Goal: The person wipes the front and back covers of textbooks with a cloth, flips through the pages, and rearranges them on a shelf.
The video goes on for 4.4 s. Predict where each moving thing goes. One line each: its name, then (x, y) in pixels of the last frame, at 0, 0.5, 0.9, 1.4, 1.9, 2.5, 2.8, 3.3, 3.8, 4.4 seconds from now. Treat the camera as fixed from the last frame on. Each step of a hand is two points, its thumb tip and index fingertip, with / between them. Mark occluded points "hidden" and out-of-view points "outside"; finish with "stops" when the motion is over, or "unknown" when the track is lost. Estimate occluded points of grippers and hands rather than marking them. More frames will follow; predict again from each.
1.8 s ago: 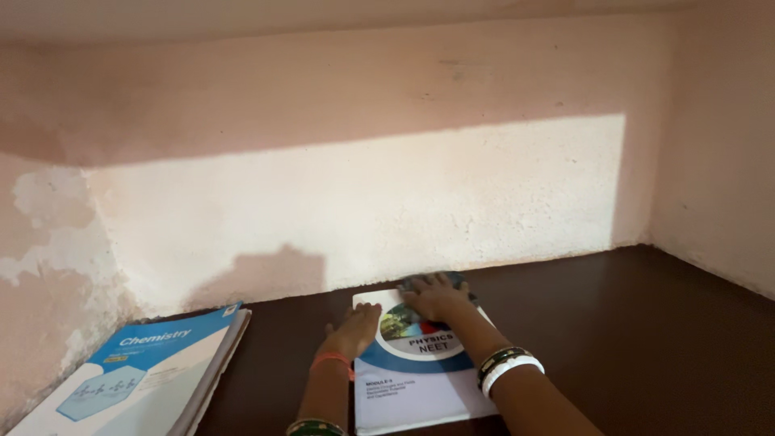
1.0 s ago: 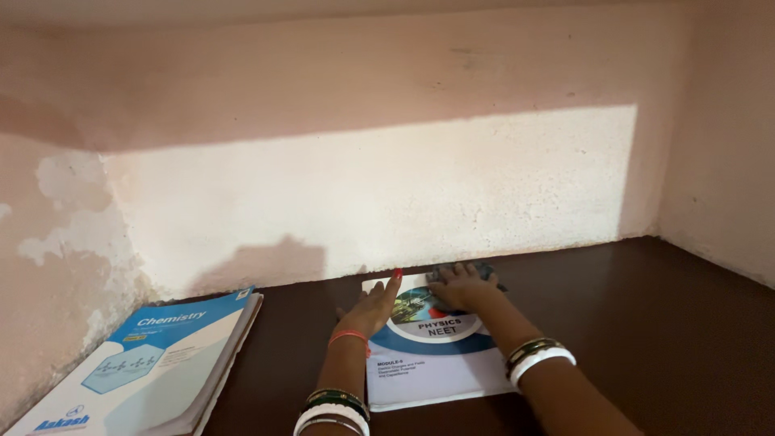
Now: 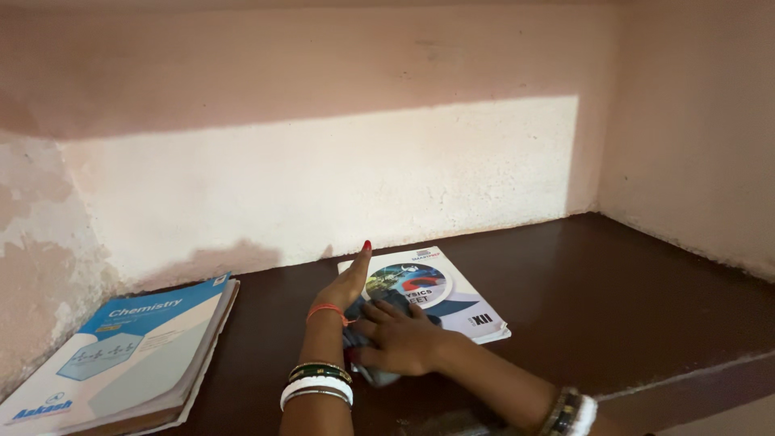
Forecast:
white and blue Physics NEET textbook: (415, 298) (415, 298) (415, 298) (444, 299) (431, 240) (431, 299) stops
dark grey checked cloth: (381, 329) (417, 314) (420, 289) (407, 292) (417, 284) (428, 276) (433, 272) (420, 264) (402, 262) (411, 261)
left hand: (371, 247)/(361, 256) (368, 249)/(359, 254) (374, 270)/(346, 268) (363, 225)/(345, 240) (361, 217)/(351, 230) (378, 272)/(359, 261) (395, 286)/(373, 277) (397, 260)/(370, 247) (379, 254)/(366, 246) (390, 255)/(375, 250)
right hand: (355, 360)/(355, 323) (396, 338)/(395, 298) (410, 300)/(407, 271) (384, 268)/(383, 265) (452, 206)/(441, 208) (438, 246)/(433, 208) (414, 294)/(405, 288) (392, 293)/(383, 267) (370, 289)/(366, 261) (377, 283)/(376, 259)

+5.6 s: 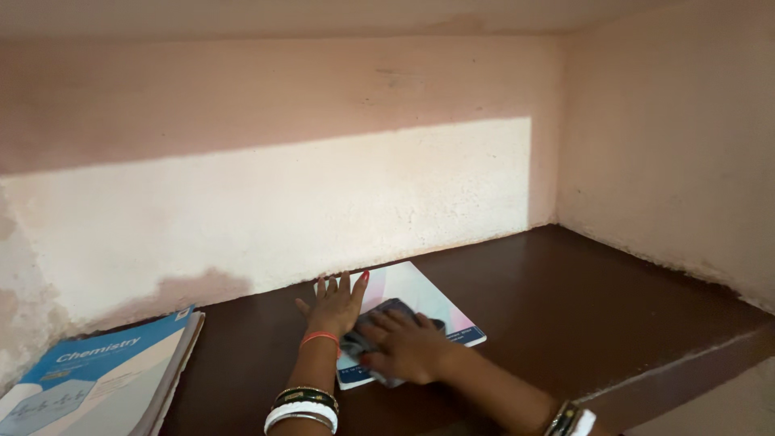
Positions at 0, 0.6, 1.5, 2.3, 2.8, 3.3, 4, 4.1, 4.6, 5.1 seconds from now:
white and blue Physics NEET textbook: (395, 319) (395, 319) (395, 319) (395, 319) (393, 311) (396, 319) (366, 321) (358, 310) (399, 241) (382, 312)
dark grey checked cloth: (385, 333) (380, 323) (395, 268) (379, 310) (438, 292) (431, 267) (450, 250) (453, 245) (461, 238) (397, 250)
left hand: (366, 279)/(344, 270) (359, 271)/(341, 266) (355, 276)/(335, 271) (347, 274)/(335, 273) (393, 273)/(375, 267) (435, 293)/(411, 294) (438, 286)/(408, 274) (428, 236)/(420, 243) (337, 213)/(344, 209) (340, 270)/(329, 270)
right hand: (364, 358)/(365, 320) (350, 353)/(348, 320) (362, 285)/(372, 262) (351, 338)/(357, 302) (445, 304)/(441, 287) (431, 264)/(427, 267) (451, 248)/(447, 250) (453, 244)/(449, 244) (462, 233)/(449, 239) (393, 256)/(391, 238)

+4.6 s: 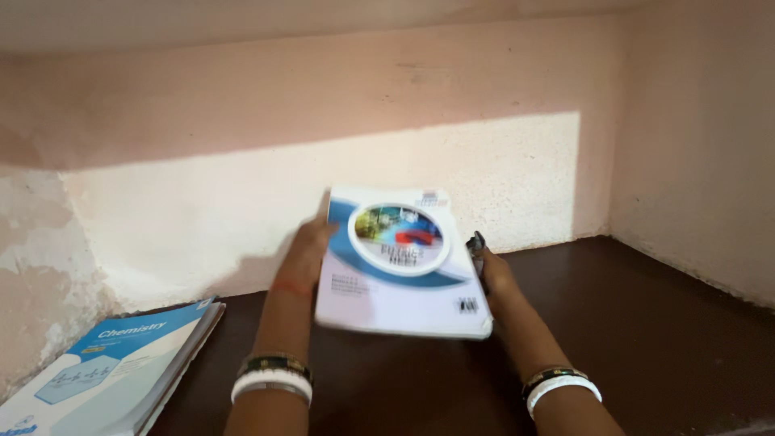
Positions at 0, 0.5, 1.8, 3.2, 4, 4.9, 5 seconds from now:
white and blue Physics NEET textbook: (398, 258) (392, 329) (398, 327) (397, 322) (369, 244) (361, 241) (372, 243)
dark grey checked cloth: (477, 254) (403, 266) (369, 287) (416, 304) (464, 225) (449, 255) (464, 255)
left hand: (338, 228)/(349, 223) (349, 284)/(343, 283) (344, 277)/(337, 279) (349, 296)/(348, 294) (310, 241)/(309, 218) (319, 250)/(301, 198) (318, 251)/(301, 199)
right hand: (478, 249)/(465, 254) (397, 272)/(400, 253) (335, 317)/(339, 284) (416, 316)/(430, 304) (463, 223)/(460, 215) (441, 251)/(440, 235) (453, 247)/(464, 223)

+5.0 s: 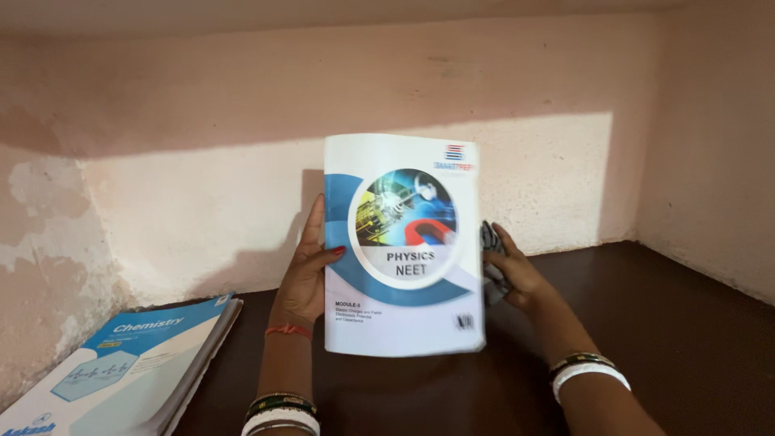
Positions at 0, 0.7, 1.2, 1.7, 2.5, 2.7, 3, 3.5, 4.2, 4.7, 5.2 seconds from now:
dark grey checked cloth: (492, 262) (488, 255) (485, 244) (399, 224) (371, 264) (401, 243) (366, 201) (411, 186) (399, 243) (407, 283) (463, 252)
left hand: (346, 254)/(327, 198) (346, 254)/(338, 210) (347, 265)/(353, 226) (352, 270)/(358, 227) (350, 267)/(359, 225) (353, 269)/(360, 227) (356, 267)/(364, 231) (360, 266)/(370, 228) (356, 272)/(362, 229) (358, 267)/(364, 227) (354, 265)/(361, 229)
right hand: (481, 252)/(490, 228) (458, 237)/(458, 228) (467, 234)/(474, 220) (401, 265)/(408, 198) (382, 296)/(381, 251) (399, 263)/(406, 222) (365, 230)/(375, 180) (407, 213)/(416, 167) (402, 275)/(400, 224) (400, 303)/(409, 260) (465, 270)/(472, 251)

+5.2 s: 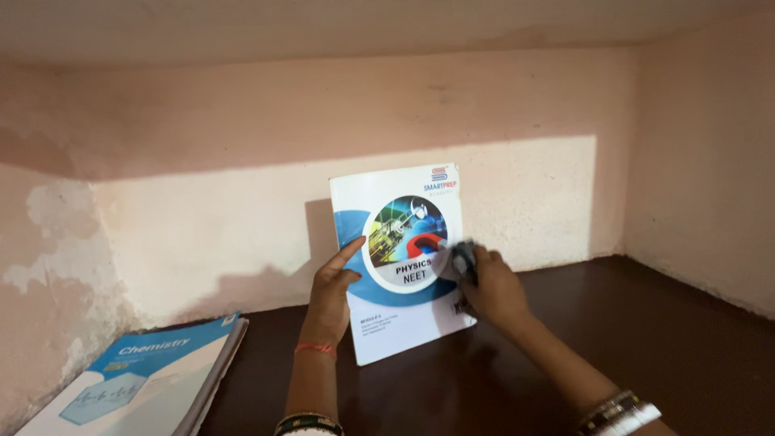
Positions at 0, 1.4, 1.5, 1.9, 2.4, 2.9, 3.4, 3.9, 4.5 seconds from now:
white and blue Physics NEET textbook: (403, 262) (412, 262) (415, 264) (407, 265) (422, 261) (412, 260) (412, 259) (405, 266) (405, 269)
dark grey checked cloth: (464, 263) (492, 245) (451, 250) (483, 186) (384, 262) (380, 274) (393, 301) (452, 310) (444, 348)
left hand: (359, 276)/(366, 240) (311, 240)/(370, 237) (341, 245)/(371, 234) (364, 261)/(356, 221) (373, 259)/(352, 213) (362, 266)/(345, 217) (361, 267)/(349, 216) (365, 271)/(351, 223) (363, 276)/(352, 227)
right hand: (466, 280)/(473, 261) (503, 267)/(516, 239) (468, 270)/(476, 231) (493, 204)/(503, 170) (413, 266)/(380, 244) (420, 279)/(375, 260) (422, 303)/(385, 299) (477, 305)/(450, 307) (459, 346)/(432, 337)

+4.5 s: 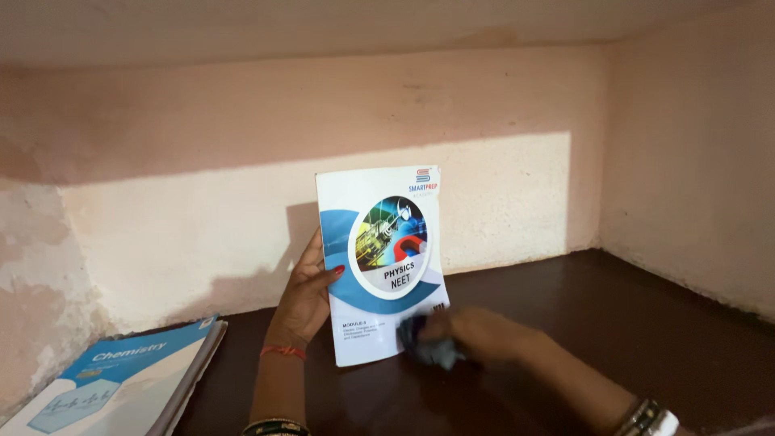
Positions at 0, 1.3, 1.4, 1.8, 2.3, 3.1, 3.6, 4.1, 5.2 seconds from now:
white and blue Physics NEET textbook: (386, 264) (391, 265) (389, 266) (390, 265) (387, 261) (407, 207) (367, 220) (385, 236) (395, 272)
dark grey checked cloth: (426, 342) (398, 302) (381, 283) (429, 300) (455, 278) (386, 316) (393, 325) (447, 248) (380, 251)
left hand: (343, 272)/(332, 223) (343, 273)/(332, 224) (342, 272)/(332, 224) (338, 274)/(331, 225) (335, 266)/(326, 222) (340, 214)/(369, 208) (317, 229)/(330, 235) (309, 233)/(329, 220) (335, 240)/(324, 211)
right hand: (441, 340)/(414, 331) (447, 321)/(389, 297) (425, 306)/(383, 278) (465, 303)/(441, 296) (470, 262)/(459, 259) (411, 303)/(385, 286) (413, 304)/(367, 258) (470, 229)/(458, 228) (361, 292)/(365, 232)

